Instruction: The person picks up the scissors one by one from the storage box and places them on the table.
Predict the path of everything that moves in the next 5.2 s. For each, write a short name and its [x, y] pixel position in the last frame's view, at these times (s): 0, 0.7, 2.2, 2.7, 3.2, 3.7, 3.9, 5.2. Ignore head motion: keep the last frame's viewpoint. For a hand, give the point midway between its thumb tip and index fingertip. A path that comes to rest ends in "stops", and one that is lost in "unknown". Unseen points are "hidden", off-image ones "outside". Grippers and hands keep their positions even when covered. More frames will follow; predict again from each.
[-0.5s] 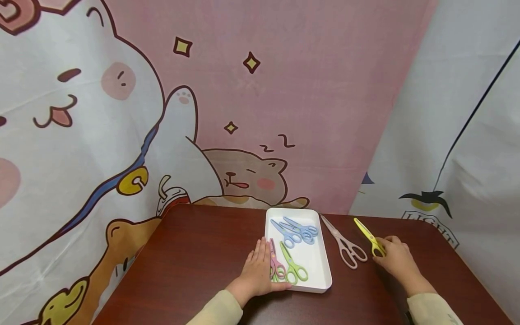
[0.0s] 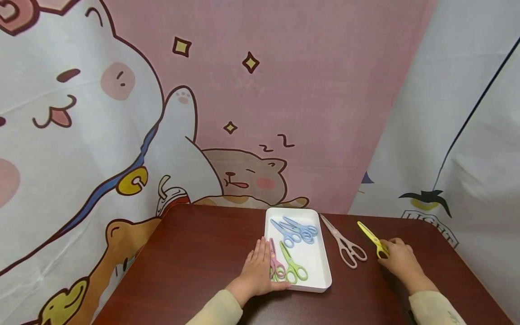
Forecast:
right hand: [388, 252] [387, 253] [383, 254] [381, 254] [380, 254] [381, 252] [379, 250] [334, 241]

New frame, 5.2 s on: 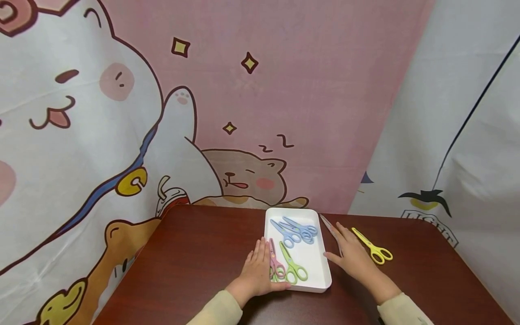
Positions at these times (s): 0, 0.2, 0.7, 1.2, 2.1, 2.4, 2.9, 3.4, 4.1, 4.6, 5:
light green scissors: [291, 264] [291, 264] [291, 264] [291, 264] [290, 261] [291, 258] [291, 257] [291, 256] [294, 252] [298, 248] [303, 245]
right hand: [334, 241] [329, 243] [312, 250] [300, 261] [298, 271] [304, 268] [301, 269] [304, 267] [306, 264] [308, 258] [312, 254]

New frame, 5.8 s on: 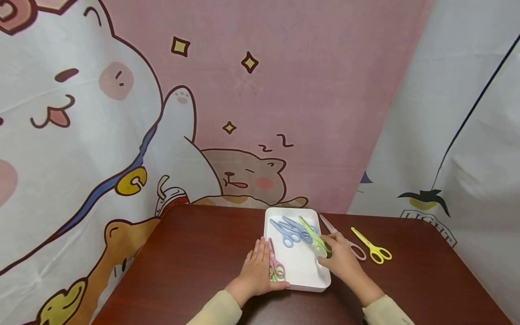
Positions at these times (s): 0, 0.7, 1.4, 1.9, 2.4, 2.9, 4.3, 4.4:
light green scissors: [316, 238] [330, 236] [343, 235] [353, 236] [362, 236] [370, 237] [388, 239] [390, 240]
right hand: [326, 248] [339, 244] [352, 246] [362, 246] [370, 247] [381, 248] [401, 251] [402, 252]

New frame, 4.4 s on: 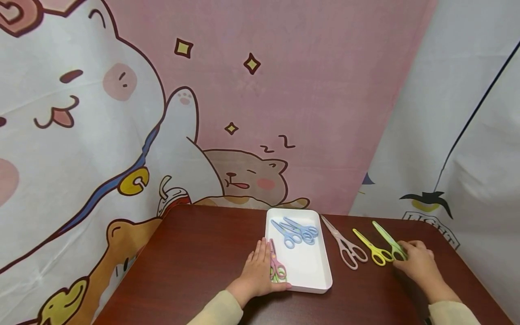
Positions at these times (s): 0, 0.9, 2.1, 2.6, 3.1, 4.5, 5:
light green scissors: [392, 242] [398, 245] [397, 248] [396, 248] [396, 248] [399, 251] [399, 251]
right hand: [404, 253] [412, 256] [411, 260] [411, 261] [411, 261] [393, 249] [359, 243]

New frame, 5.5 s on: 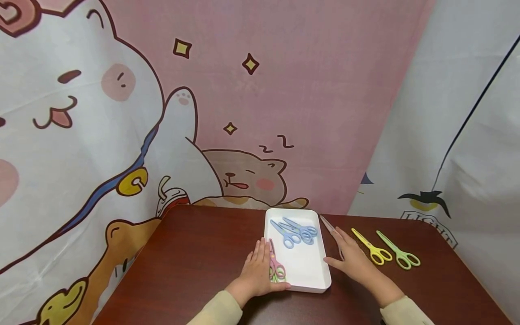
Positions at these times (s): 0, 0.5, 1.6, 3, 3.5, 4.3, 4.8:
small bright pink scissors: [275, 262] [275, 262] [275, 262] [278, 256] [279, 252] [288, 246] [292, 243]
right hand: [334, 245] [314, 250] [286, 266] [282, 268] [288, 266] [297, 257] [300, 253]

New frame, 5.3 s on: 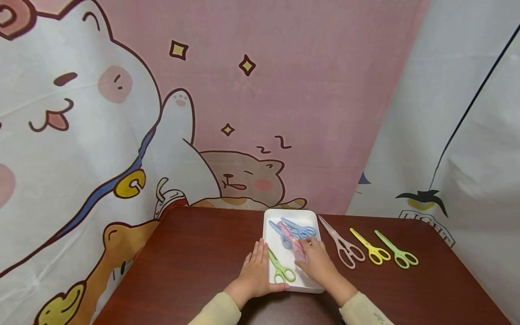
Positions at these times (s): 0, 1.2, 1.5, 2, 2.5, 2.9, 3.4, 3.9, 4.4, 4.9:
small bright pink scissors: [294, 242] [318, 237] [324, 238] [333, 238] [339, 238] [347, 238] [359, 238] [369, 238] [378, 238] [390, 239]
right hand: [303, 252] [327, 247] [333, 248] [341, 248] [349, 248] [356, 249] [369, 249] [378, 250] [390, 250] [399, 251]

